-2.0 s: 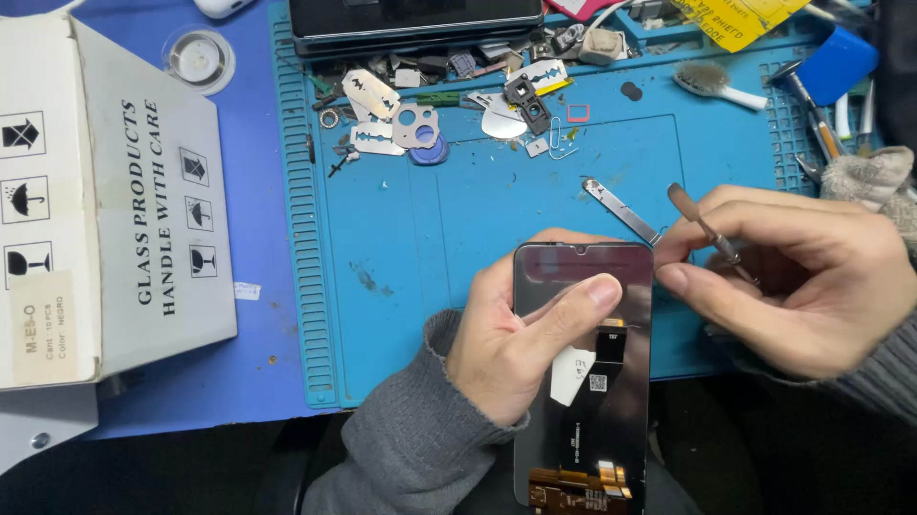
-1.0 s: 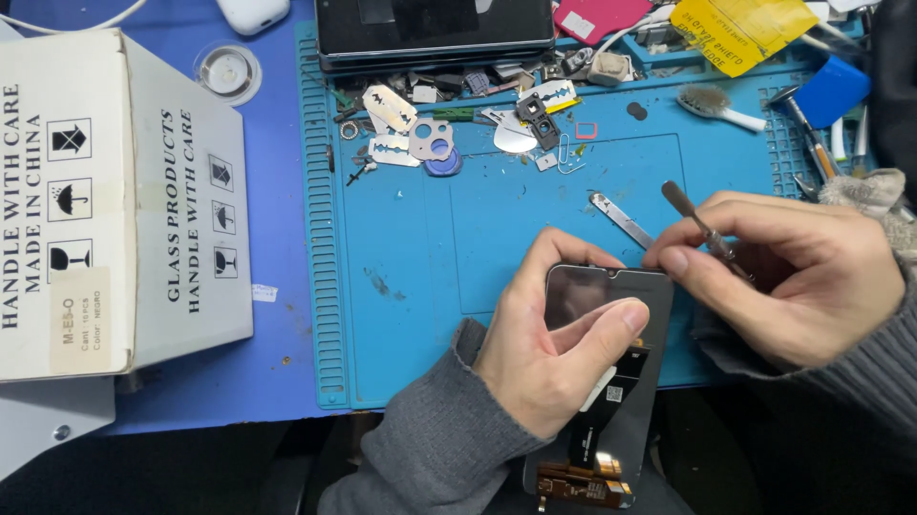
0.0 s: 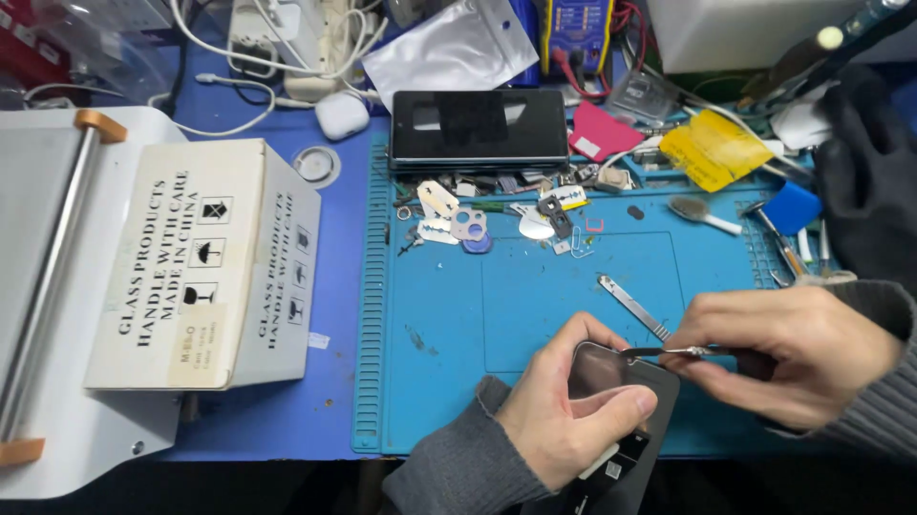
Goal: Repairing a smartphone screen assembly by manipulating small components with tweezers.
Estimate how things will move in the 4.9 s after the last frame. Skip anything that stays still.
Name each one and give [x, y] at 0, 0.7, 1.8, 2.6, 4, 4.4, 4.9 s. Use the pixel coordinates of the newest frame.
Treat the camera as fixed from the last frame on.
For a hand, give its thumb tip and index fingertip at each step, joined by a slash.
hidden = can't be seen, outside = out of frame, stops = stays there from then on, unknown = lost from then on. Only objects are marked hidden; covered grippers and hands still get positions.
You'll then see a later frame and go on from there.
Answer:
phone screen assembly with orange flex cable: [608, 443] [598, 438] [602, 442] [591, 442] [595, 457] stops
thin metal pry tool with flat blade: [691, 351] [680, 334] [663, 334] [704, 342] [647, 319] [652, 321] [643, 314]
left hand: [647, 390]/[624, 362] [638, 375]/[612, 353] [644, 386]/[607, 356] [628, 369]/[593, 343] [648, 397]/[597, 356] [646, 398]/[596, 354] [647, 395]/[594, 348]
right hand: [687, 370]/[664, 361] [675, 353]/[655, 350] [653, 351]/[636, 346] [686, 361]/[673, 360] [617, 342]/[615, 337] [628, 349]/[627, 345] [620, 337]/[618, 335]

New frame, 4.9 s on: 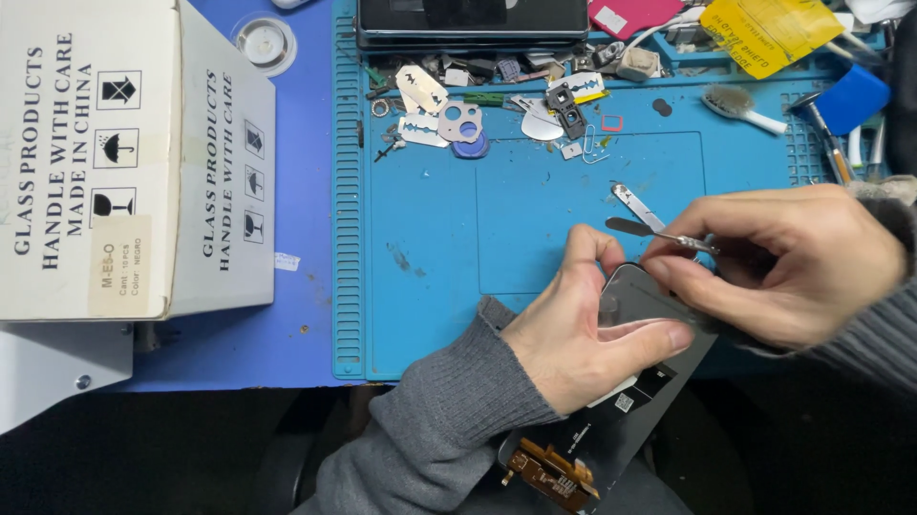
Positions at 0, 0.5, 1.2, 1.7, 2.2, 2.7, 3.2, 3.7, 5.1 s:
phone screen assembly with orange flex cable: [613, 391] [616, 393] [618, 387] [668, 290] [566, 235] [539, 272] [530, 272] [522, 303] [517, 300]
thin metal pry tool with flat blade: [685, 242] [676, 236] [703, 253] outside [788, 264] [759, 273] [756, 272] [739, 279] [712, 277]
left hand: [683, 332]/[621, 279] [682, 332]/[622, 276] [683, 336]/[629, 281] [467, 315]/[501, 271] [610, 377]/[592, 252] [559, 232]/[574, 206] [551, 237]/[570, 209] [583, 274]/[596, 245] [575, 278]/[546, 246]
right hand: [654, 268]/[650, 265] [643, 261]/[645, 266] [661, 289]/[665, 292] [837, 244]/[843, 247] [719, 279]/[733, 286] [694, 281]/[674, 276] [683, 279]/[670, 285] [663, 289]/[656, 297] [660, 283]/[663, 298]

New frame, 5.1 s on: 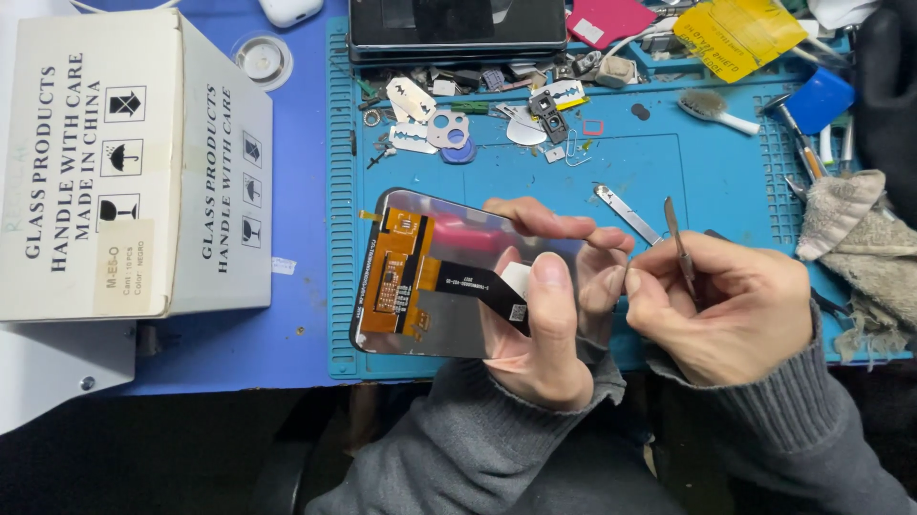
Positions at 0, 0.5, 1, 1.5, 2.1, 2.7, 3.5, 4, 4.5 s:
phone screen assembly with orange flex cable: [490, 282] [485, 267] [490, 317] [482, 282] [469, 256] [478, 260] [494, 296] [484, 291] [483, 308]
thin metal pry tool with flat blade: [685, 265] [706, 260] [684, 262] [668, 258] [697, 251] [729, 256] [704, 262] stops
left hand: [544, 260]/[516, 231] [502, 234]/[518, 207] [561, 279]/[569, 245] [535, 259]/[550, 229] [494, 232]/[509, 198] [506, 238]/[522, 196] [570, 270]/[582, 241] [544, 277]/[557, 238] [543, 285]/[558, 249]
right hand: [636, 273]/[640, 286] [645, 271]/[633, 269] [629, 274]/[631, 281] [657, 276]/[661, 293] [669, 274]/[666, 298] [655, 266]/[650, 270] [657, 270]/[657, 290] [643, 276]/[630, 280] [643, 275]/[631, 275]

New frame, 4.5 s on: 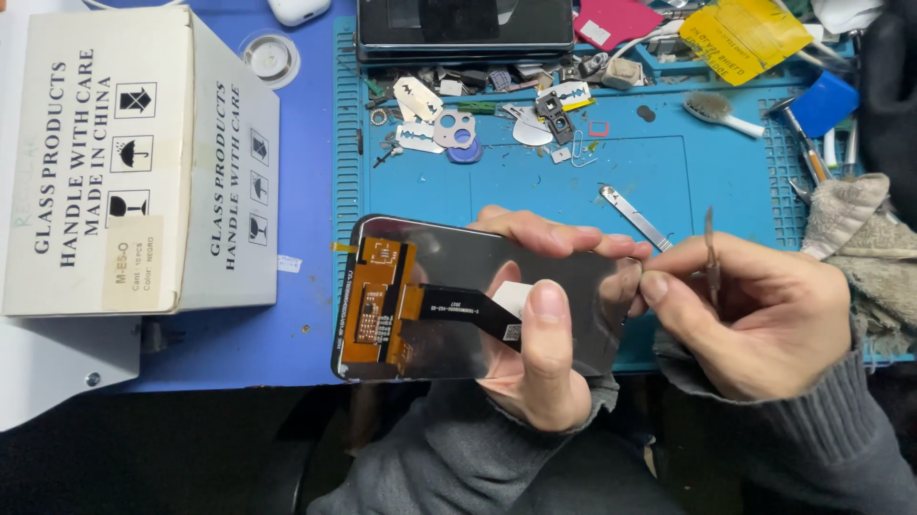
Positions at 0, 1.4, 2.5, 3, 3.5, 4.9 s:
phone screen assembly with orange flex cable: [493, 306] [506, 295] [502, 263] [495, 287] [503, 273] [506, 256]
left hand: [554, 283]/[568, 248] [575, 272]/[580, 239] [513, 233]/[534, 207] [551, 274]/[560, 237] [549, 258]/[562, 225] [534, 238]/[569, 206]
right hand: [649, 275]/[637, 276] [648, 269]/[643, 280] [653, 272]/[642, 278] [648, 272]/[638, 279] [675, 282]/[662, 283] [664, 264]/[656, 269]

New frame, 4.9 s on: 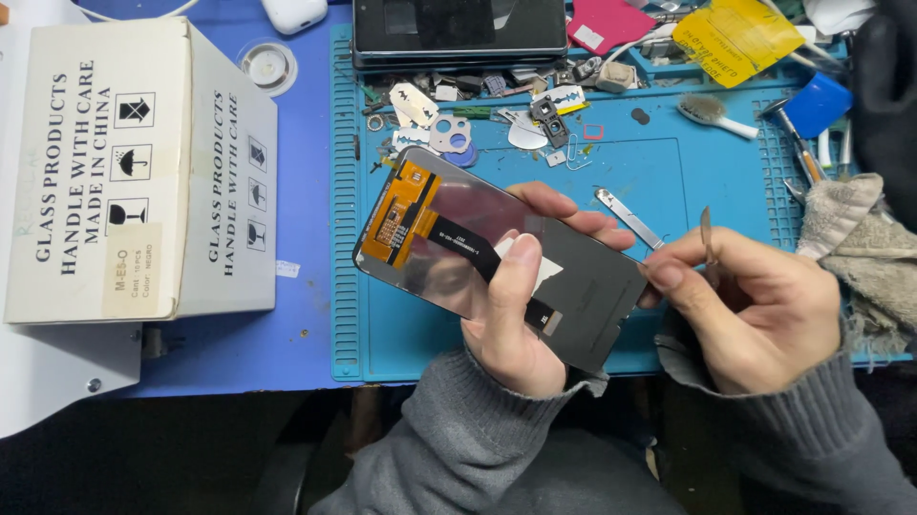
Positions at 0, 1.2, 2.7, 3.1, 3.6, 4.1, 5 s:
phone screen assembly with orange flex cable: [500, 259] [497, 262] [545, 180] [538, 177] [532, 185] [545, 194] [560, 192]
thin metal pry tool with flat blade: [712, 265] [729, 283] [716, 287] [703, 287] [697, 273] [696, 262] [691, 247]
left hand: [527, 240]/[562, 209] [499, 238]/[542, 210] [600, 215]/[551, 168] [597, 216]/[541, 180] [590, 218]/[534, 174] [600, 222]/[550, 185] [612, 215]/[560, 177]
right hand: [658, 265]/[651, 270] [696, 240]/[723, 301] [646, 291]/[637, 285] [646, 275]/[641, 284] [642, 266]/[639, 282] [644, 264]/[638, 279] [642, 256]/[637, 271]

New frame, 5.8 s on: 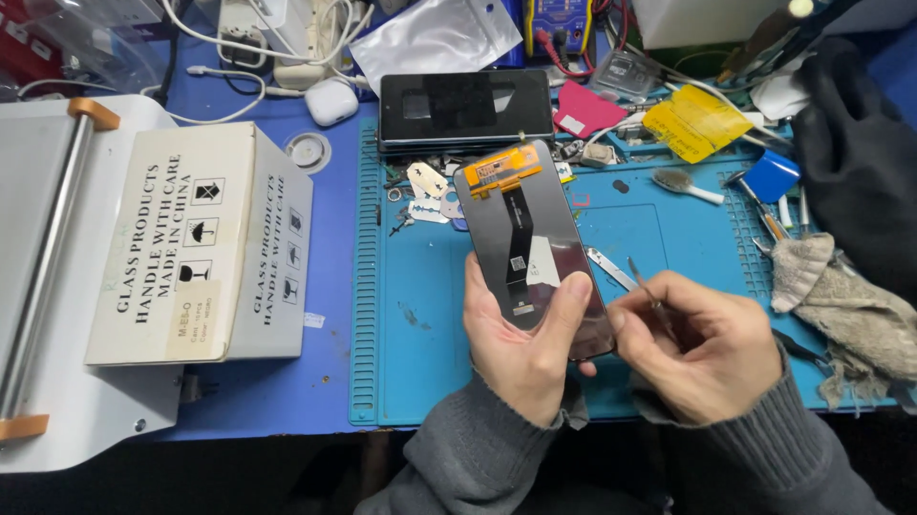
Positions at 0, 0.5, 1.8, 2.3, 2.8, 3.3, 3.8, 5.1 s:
phone screen assembly with orange flex cable: [537, 255] [564, 267] [547, 256] [542, 285] [554, 298] [547, 296] [548, 296] [557, 303]
thin metal pry tool with flat blade: [658, 306] [685, 277] [692, 312] [685, 325] [676, 304] [666, 304] [666, 303] [666, 295]
left hand: [579, 275]/[535, 239] [608, 292]/[566, 232] [594, 283]/[554, 238] [567, 258]/[522, 226] [587, 274]/[543, 243] [577, 274]/[533, 237] [577, 273]/[535, 239] [587, 280]/[544, 245]
right hand: [617, 316]/[615, 328] [641, 267]/[635, 273] [629, 317]/[619, 279] [630, 323]/[619, 321] [624, 302]/[623, 313] stops

